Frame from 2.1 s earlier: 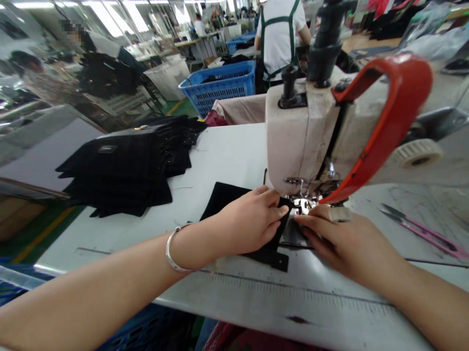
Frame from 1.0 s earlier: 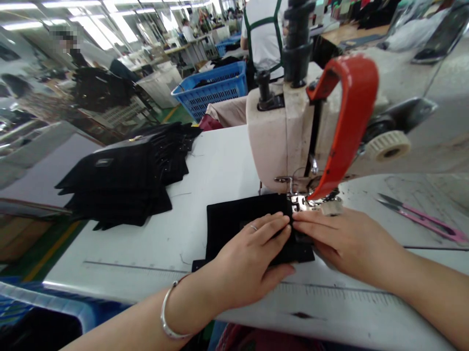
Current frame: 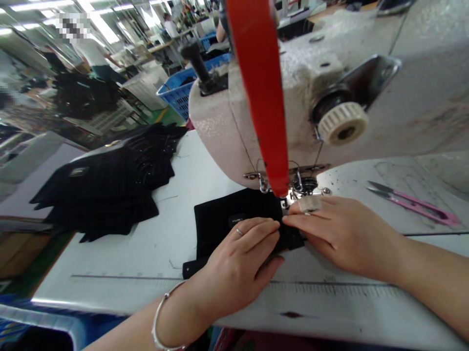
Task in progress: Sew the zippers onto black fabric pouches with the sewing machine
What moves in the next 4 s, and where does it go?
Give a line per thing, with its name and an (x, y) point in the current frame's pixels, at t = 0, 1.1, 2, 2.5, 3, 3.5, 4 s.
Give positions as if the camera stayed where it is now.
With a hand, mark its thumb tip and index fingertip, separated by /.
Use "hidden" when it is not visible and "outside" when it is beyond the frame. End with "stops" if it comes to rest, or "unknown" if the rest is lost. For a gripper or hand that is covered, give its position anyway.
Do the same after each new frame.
black fabric zipper pouch: (236, 224) (231, 185) (235, 186) (235, 189) (236, 187) (236, 182) (236, 181)
left hand: (280, 257)/(284, 235) (272, 219)/(274, 205) (274, 217)/(277, 216) (276, 214)/(278, 215) (276, 212)/(280, 215) (275, 203)/(278, 207) (275, 202)/(278, 205)
right hand: (305, 229)/(284, 224) (308, 207)/(305, 202) (295, 216)/(297, 211) (291, 212)/(288, 214) (293, 212)/(289, 215) (294, 203)/(287, 207) (293, 202)/(286, 203)

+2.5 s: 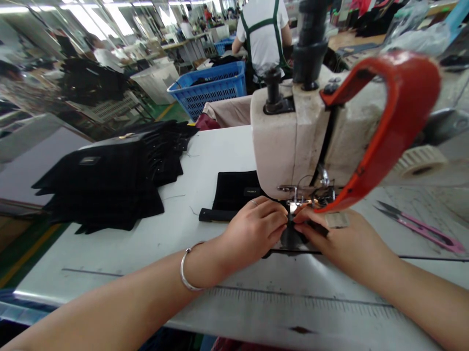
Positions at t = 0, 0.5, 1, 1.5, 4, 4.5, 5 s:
black fabric zipper pouch: (90, 165) (90, 165) (90, 165) (90, 165) (86, 174) (144, 249) outside
left hand: (288, 223)/(289, 225) (288, 221)/(291, 225) (286, 212)/(289, 216) (286, 211)/(288, 215) (58, 169)/(60, 159) unknown
right hand: (302, 222)/(298, 224) (302, 222)/(298, 225) (303, 214)/(296, 217) (303, 213)/(295, 213) unknown

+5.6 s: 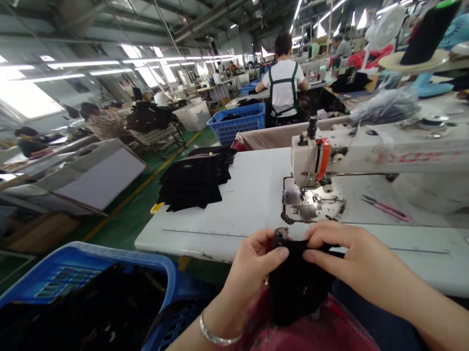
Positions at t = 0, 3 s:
black fabric zipper pouch: (302, 278) (279, 209)
left hand: (291, 252)/(287, 239) (298, 188)/(299, 185)
right hand: (306, 252)/(314, 262) (305, 217)/(295, 208)

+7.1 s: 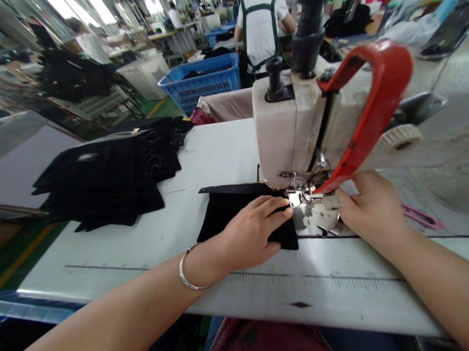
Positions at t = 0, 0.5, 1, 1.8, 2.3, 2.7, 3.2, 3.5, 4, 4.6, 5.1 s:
black fabric zipper pouch: (248, 214) (246, 215) (248, 214) (245, 202) (248, 202) (247, 203) (247, 202) (248, 202) (246, 196) (244, 176) (243, 174)
left hand: (274, 238)/(294, 215) (274, 239)/(295, 216) (275, 218)/(291, 208) (287, 229)/(292, 226) (287, 233)/(295, 234) (287, 230)/(295, 230) (285, 224)/(292, 225) (288, 237)/(294, 235) (284, 236)/(291, 234) (280, 204)/(285, 205) (276, 196)/(283, 198)

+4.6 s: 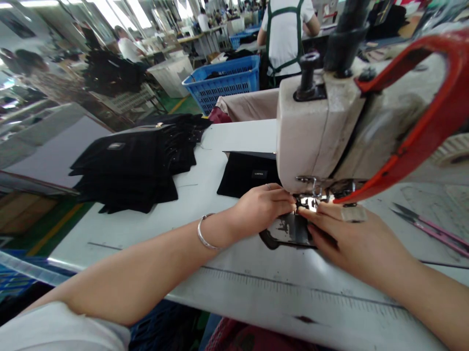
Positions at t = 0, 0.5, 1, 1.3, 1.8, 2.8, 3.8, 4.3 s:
black fabric zipper pouch: (256, 176) (256, 174) (246, 247) (271, 266) (269, 269) (265, 236) (273, 249) (273, 254)
left hand: (292, 209)/(296, 211) (288, 200)/(295, 203) (284, 212)/(289, 210) (281, 215)/(292, 209) (274, 222)/(300, 218) (250, 232)/(250, 212) (297, 324)/(314, 330) (307, 340)/(319, 335)
right hand: (314, 225)/(301, 212) (312, 225)/(302, 214) (316, 231)/(300, 222) (317, 230)/(301, 220) (318, 241)/(306, 239) (294, 227)/(284, 219) (326, 347)/(312, 335) outside/(317, 344)

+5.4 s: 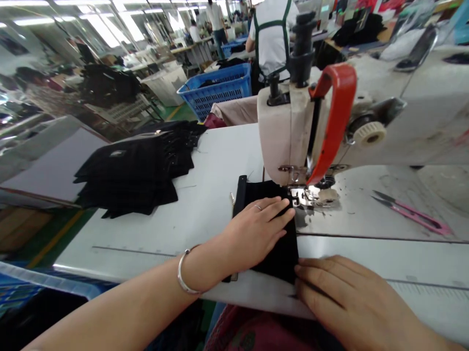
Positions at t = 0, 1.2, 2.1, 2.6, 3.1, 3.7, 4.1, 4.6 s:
black fabric zipper pouch: (265, 229) (261, 173) (255, 171) (256, 231) (253, 217) (254, 217) (251, 204) (250, 195)
left hand: (289, 238)/(298, 220) (283, 202)/(289, 203) (277, 196)/(282, 199) (285, 219)/(293, 210) (297, 241)/(296, 218) (292, 250)/(296, 231) (291, 232)/(294, 214) (292, 221)/(291, 204)
right hand: (316, 300)/(296, 292) (298, 220)/(291, 214) (301, 221)/(294, 221) (311, 225)/(292, 222) (314, 221)/(294, 215) (311, 226)/(299, 225) (312, 219)/(293, 213) (313, 213)/(295, 205)

